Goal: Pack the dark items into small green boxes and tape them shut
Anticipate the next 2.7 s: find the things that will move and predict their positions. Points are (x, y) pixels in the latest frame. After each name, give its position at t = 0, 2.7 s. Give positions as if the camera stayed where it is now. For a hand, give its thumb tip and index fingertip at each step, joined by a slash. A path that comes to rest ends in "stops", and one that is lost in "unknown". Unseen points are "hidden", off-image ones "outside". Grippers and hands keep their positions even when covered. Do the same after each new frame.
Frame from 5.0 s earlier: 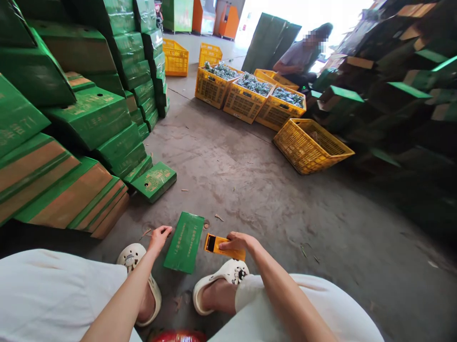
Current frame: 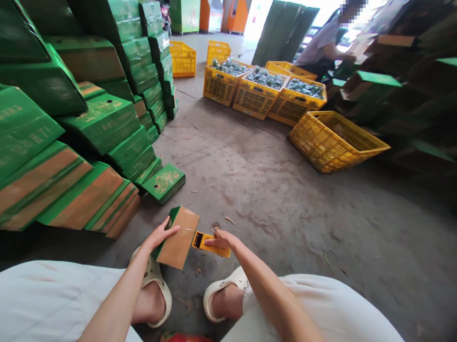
small green box: (177, 237) (173, 194)
orange tape dispenser: (211, 244) (203, 209)
left hand: (177, 226)/(169, 216) (167, 193)/(163, 181)
right hand: (206, 244)/(215, 245) (201, 205)/(209, 211)

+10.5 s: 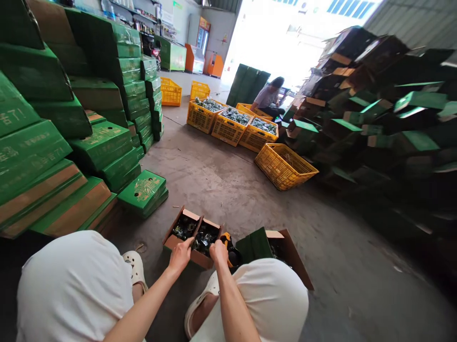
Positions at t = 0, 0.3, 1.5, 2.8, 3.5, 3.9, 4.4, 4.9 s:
small green box: (205, 242) (206, 241) (191, 254) (187, 256) (183, 254) (181, 249) (185, 250) (189, 250)
small green box: (182, 231) (182, 230) (193, 201) stops
left hand: (189, 246)/(195, 234) (190, 253)/(191, 241) (176, 252)/(170, 245) (177, 243)/(172, 237) (177, 243)/(172, 233) (175, 241)/(170, 232) (176, 239)/(171, 231) (179, 244)/(170, 230)
right hand: (214, 243)/(215, 243) (213, 244)/(219, 241) (210, 241)/(211, 244) (201, 260)/(205, 256) (186, 253)/(188, 234) (182, 258)/(187, 237) (178, 267)/(185, 238) (181, 269)/(183, 239)

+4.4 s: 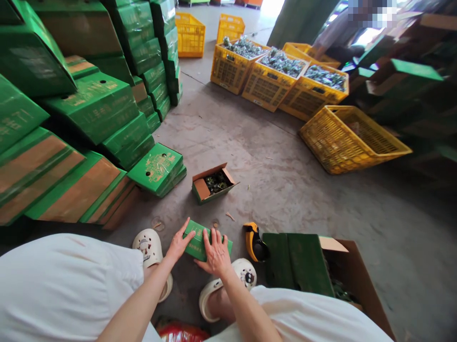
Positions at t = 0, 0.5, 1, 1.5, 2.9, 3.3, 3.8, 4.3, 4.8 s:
left hand: (194, 230)/(189, 218) (197, 236)/(188, 218) (200, 238)/(196, 219) (197, 232)/(193, 215) (206, 259)/(206, 228) (205, 258)/(207, 227) (208, 258)/(209, 226) (203, 259)/(209, 227) (200, 259)/(210, 230)
right hand: (195, 260)/(204, 229) (198, 262)/(202, 231) (199, 243)/(195, 230) (202, 237)/(199, 227) (233, 229)/(225, 235) (209, 234)/(211, 225) (211, 234)/(211, 225) (238, 234)/(230, 235) (255, 239)/(256, 244)

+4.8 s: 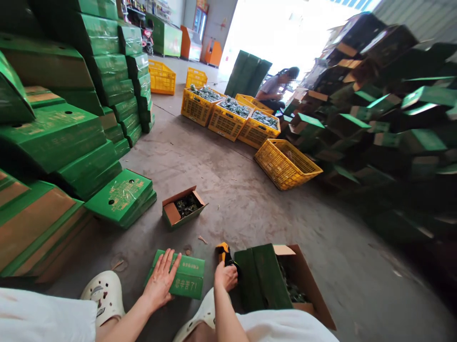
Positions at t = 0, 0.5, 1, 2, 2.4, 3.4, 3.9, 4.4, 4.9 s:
orange tape dispenser: (226, 258) (222, 241) (178, 264) (177, 264) (178, 267) (185, 270) (184, 270) (184, 270) (198, 274)
small green box: (178, 275) (181, 271) (177, 274) (167, 279) (167, 279) (174, 270) (175, 272) (180, 273) (184, 274)
right hand: (223, 255)/(225, 261) (220, 240)/(220, 250) (174, 263)/(185, 270) (172, 263)/(183, 268) (174, 267)/(190, 269) (181, 265)/(197, 269) (181, 267)/(197, 269) (179, 270)/(196, 272) (190, 271)/(207, 274)

